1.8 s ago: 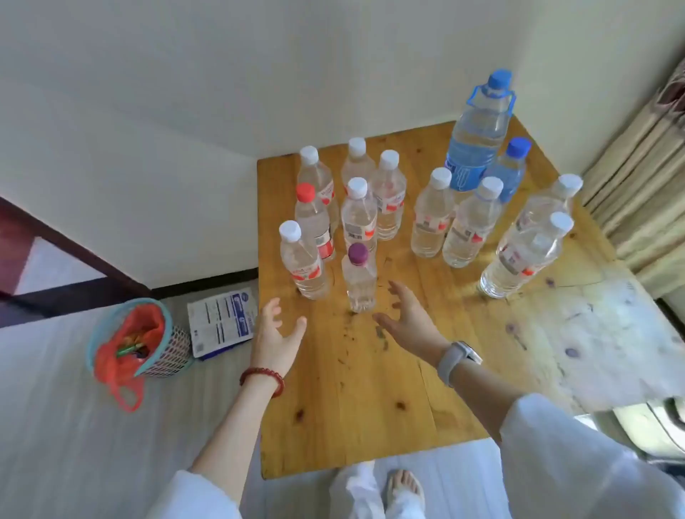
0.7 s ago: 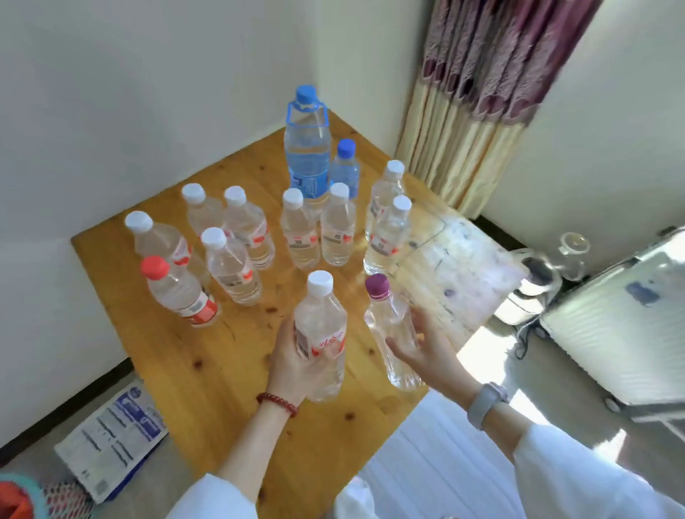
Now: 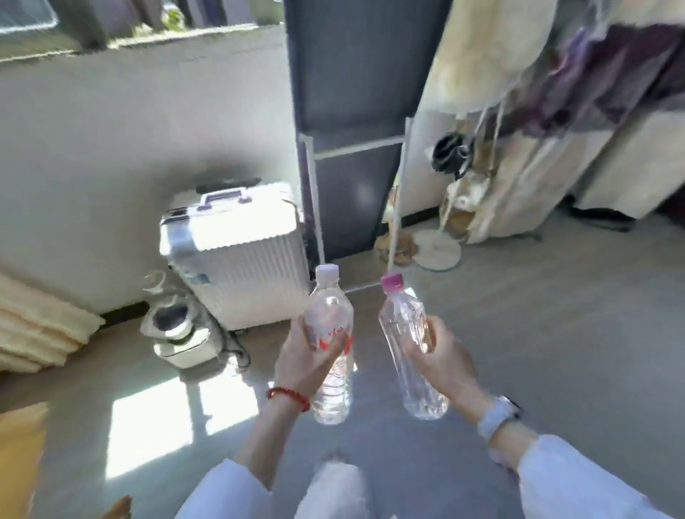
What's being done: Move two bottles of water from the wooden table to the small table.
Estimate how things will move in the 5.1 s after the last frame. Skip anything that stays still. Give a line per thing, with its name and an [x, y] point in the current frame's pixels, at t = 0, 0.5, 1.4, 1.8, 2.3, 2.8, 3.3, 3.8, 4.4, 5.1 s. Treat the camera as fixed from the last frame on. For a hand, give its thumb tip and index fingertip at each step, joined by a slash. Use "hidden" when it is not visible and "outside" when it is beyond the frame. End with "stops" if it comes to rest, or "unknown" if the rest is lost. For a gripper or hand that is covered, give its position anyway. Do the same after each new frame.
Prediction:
white-capped water bottle with red label: [330, 345] [571, 200] outside outside outside outside outside outside outside outside
purple-capped clear bottle: [412, 348] [627, 249] outside outside outside outside outside outside outside outside
left hand: [352, 330]/[324, 316] [575, 214]/[552, 203] outside outside outside outside outside outside outside outside
right hand: [402, 335]/[414, 321] [611, 250]/[626, 262] outside outside outside outside outside outside outside outside

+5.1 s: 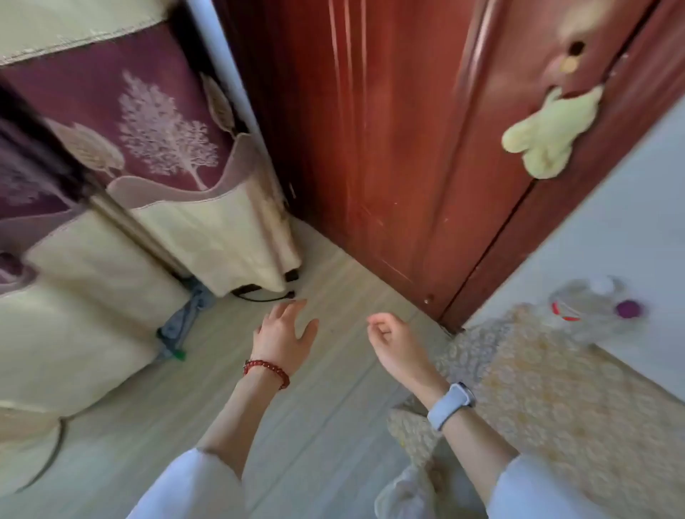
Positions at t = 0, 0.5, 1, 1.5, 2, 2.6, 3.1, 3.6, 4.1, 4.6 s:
left hand: [324, 317]/[313, 297] outside unknown
right hand: [377, 328]/[372, 324] outside unknown

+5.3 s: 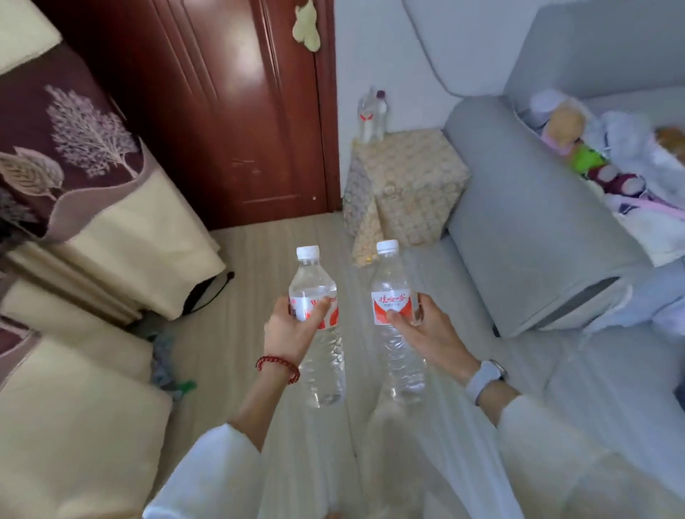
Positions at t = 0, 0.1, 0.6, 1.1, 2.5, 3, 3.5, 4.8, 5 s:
white-capped water bottle with red label: [317, 326] [341, 270] [385, 155] [391, 116] [398, 112] [396, 110] [397, 110] hidden hidden
white-capped water bottle with red label: [397, 321] [409, 266] [434, 142] [426, 108] [417, 104] [414, 103] [412, 99] hidden hidden
left hand: [323, 301]/[305, 313] [353, 238]/[335, 251] [395, 123]/[380, 138] [403, 102]/[386, 104] [401, 110]/[397, 98] [397, 106]/[394, 91] [397, 109]/[392, 92] outside outside
right hand: [385, 313]/[399, 304] [401, 251]/[412, 249] [427, 130]/[434, 135] [417, 108]/[432, 103] [411, 106]/[418, 99] [409, 103]/[416, 102] [404, 101]/[412, 99] [226, 482]/[227, 495] outside

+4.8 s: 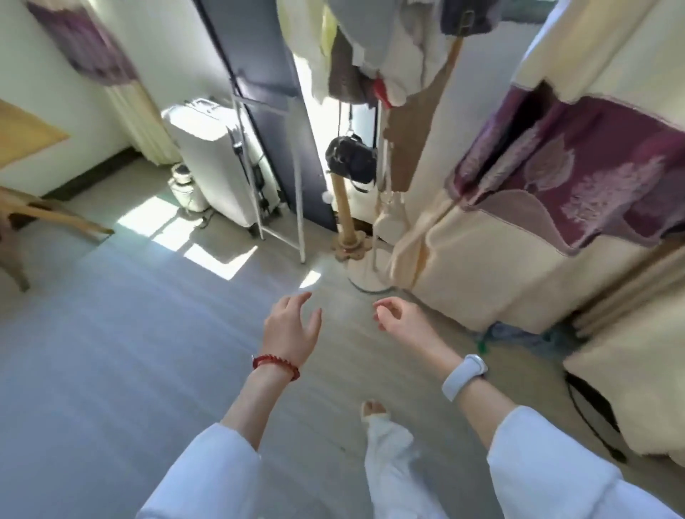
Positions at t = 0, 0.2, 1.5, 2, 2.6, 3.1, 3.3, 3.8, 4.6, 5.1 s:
white-capped water bottle with red label: hidden hidden outside outside outside outside outside [67, 128] [241, 272] outside
white-capped water bottle with red label: hidden hidden outside outside outside outside outside [53, 129] [196, 300] outside
left hand: [316, 308]/[309, 294] [230, 251]/[223, 243] outside outside outside outside outside [62, 119]/[78, 130] [231, 277]/[256, 274] outside
right hand: [378, 311]/[372, 310] [285, 244]/[282, 247] outside outside outside outside outside [50, 117]/[82, 133] [203, 294]/[218, 329] outside

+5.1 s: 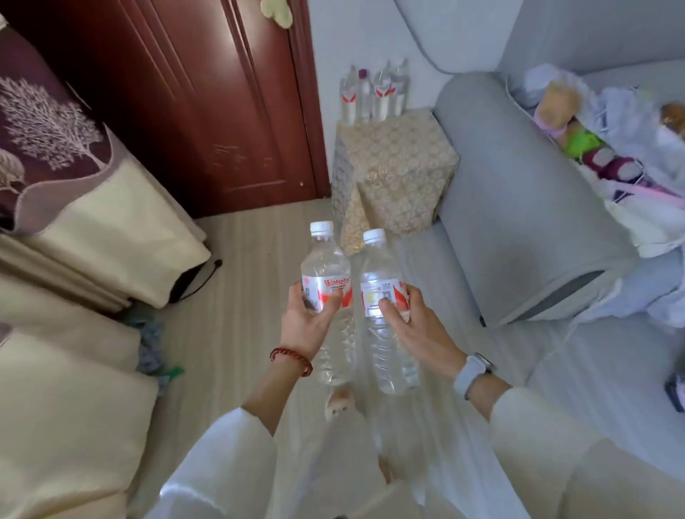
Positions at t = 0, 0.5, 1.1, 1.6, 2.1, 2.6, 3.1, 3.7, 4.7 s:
white-capped water bottle with red label: [329, 304] [365, 143] [401, 101] [419, 99] [417, 87] [414, 81] stops
white-capped water bottle with red label: [387, 312] [400, 131] [427, 86] [437, 80] [434, 71] [430, 67] [426, 63] stops
left hand: [337, 288]/[319, 285] [371, 125]/[359, 129] [411, 96]/[399, 92] [421, 98]/[412, 87] [420, 85]/[414, 72] [415, 81]/[410, 62] [411, 79]/[406, 63] [414, 75]/[407, 60] [379, 82]/[363, 78]
right hand: [379, 293]/[393, 279] [396, 125]/[404, 129] [419, 100]/[431, 93] [426, 95]/[439, 87] [427, 81]/[437, 75] [422, 75]/[433, 71] [418, 75]/[430, 68] [419, 76]/[435, 74] [406, 84]/[404, 87]

